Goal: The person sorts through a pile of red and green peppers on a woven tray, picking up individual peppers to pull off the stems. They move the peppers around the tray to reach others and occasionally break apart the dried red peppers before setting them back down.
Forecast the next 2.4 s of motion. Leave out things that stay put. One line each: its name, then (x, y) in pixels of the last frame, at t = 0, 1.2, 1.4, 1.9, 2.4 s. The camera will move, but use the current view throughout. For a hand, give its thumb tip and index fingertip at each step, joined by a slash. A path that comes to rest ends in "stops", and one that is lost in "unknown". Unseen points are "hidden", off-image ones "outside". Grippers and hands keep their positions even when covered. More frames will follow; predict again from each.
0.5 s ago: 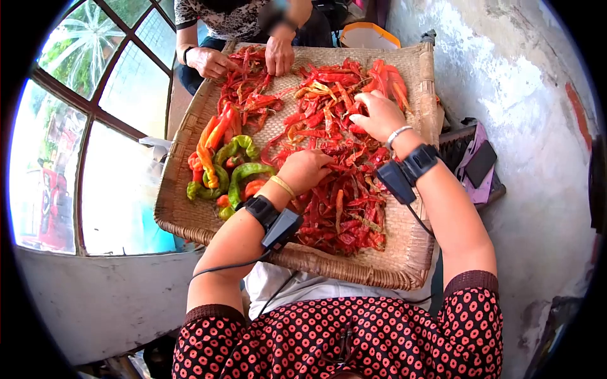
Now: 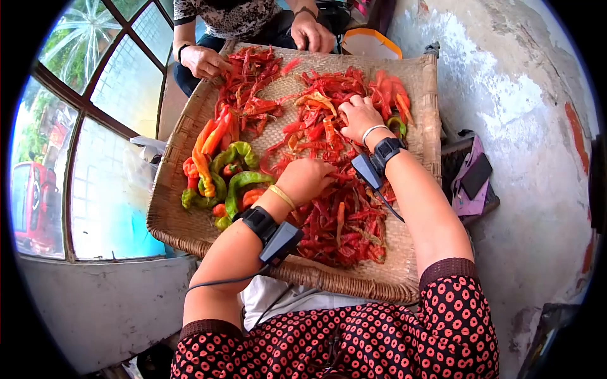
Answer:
orange-red pepper: hidden hidden (379, 154) (354, 143) (271, 83)
left hand: (328, 179)/(331, 170) (260, 104)/(269, 108) (243, 106)/(253, 107) (337, 153)/(338, 145) (250, 104)/(259, 105)
right hand: (346, 126)/(343, 109) (374, 154)/(382, 149) (379, 156)/(381, 147) (367, 144)/(360, 134) (360, 139)/(360, 133)

